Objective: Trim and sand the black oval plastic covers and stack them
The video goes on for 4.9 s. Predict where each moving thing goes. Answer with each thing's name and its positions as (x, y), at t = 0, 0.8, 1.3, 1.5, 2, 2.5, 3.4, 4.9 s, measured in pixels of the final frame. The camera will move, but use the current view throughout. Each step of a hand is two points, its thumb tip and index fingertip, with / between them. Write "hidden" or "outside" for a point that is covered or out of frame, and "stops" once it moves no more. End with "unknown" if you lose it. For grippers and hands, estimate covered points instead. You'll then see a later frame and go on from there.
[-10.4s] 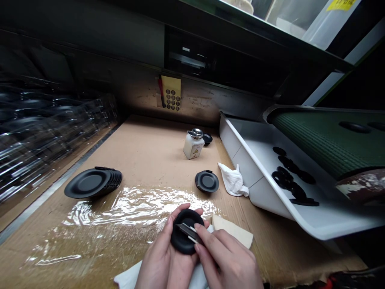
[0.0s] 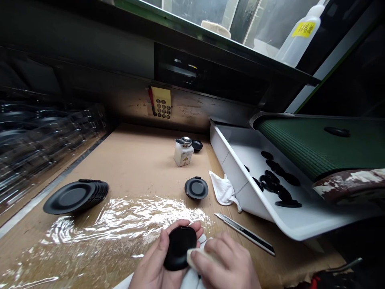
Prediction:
black oval plastic cover: (180, 248) (181, 249) (181, 250) (182, 253) (182, 250) (181, 248) (176, 255) (174, 262)
beige sanding sponge: hidden (198, 246) (199, 245) (200, 242) (200, 232) (194, 270) (182, 243) (176, 236)

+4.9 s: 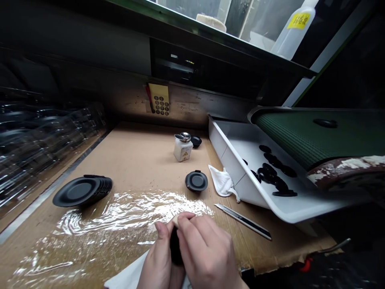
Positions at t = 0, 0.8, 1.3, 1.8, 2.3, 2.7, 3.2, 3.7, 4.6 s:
black oval plastic cover: (177, 245) (182, 233) (184, 236) (185, 235) (185, 236) (183, 235) stops
beige sanding sponge: (179, 223) (187, 238) (203, 235) (186, 250) (201, 213) (211, 221) (209, 220) (220, 235) hidden
left hand: (167, 219)/(185, 209) (165, 215)/(188, 209) (169, 213)/(191, 213) (170, 215)/(190, 214) (176, 214)/(188, 209) (177, 217)/(186, 208) (175, 214)/(189, 209) (163, 216)/(191, 213) (170, 215)/(183, 207)
right hand: (180, 233)/(175, 223) (189, 239)/(185, 225) (211, 241)/(197, 232) (197, 252)/(189, 247) (216, 218)/(204, 210) (222, 224)/(212, 216) (216, 225)/(208, 216) (229, 213)/(222, 205) (195, 254)/(193, 234)

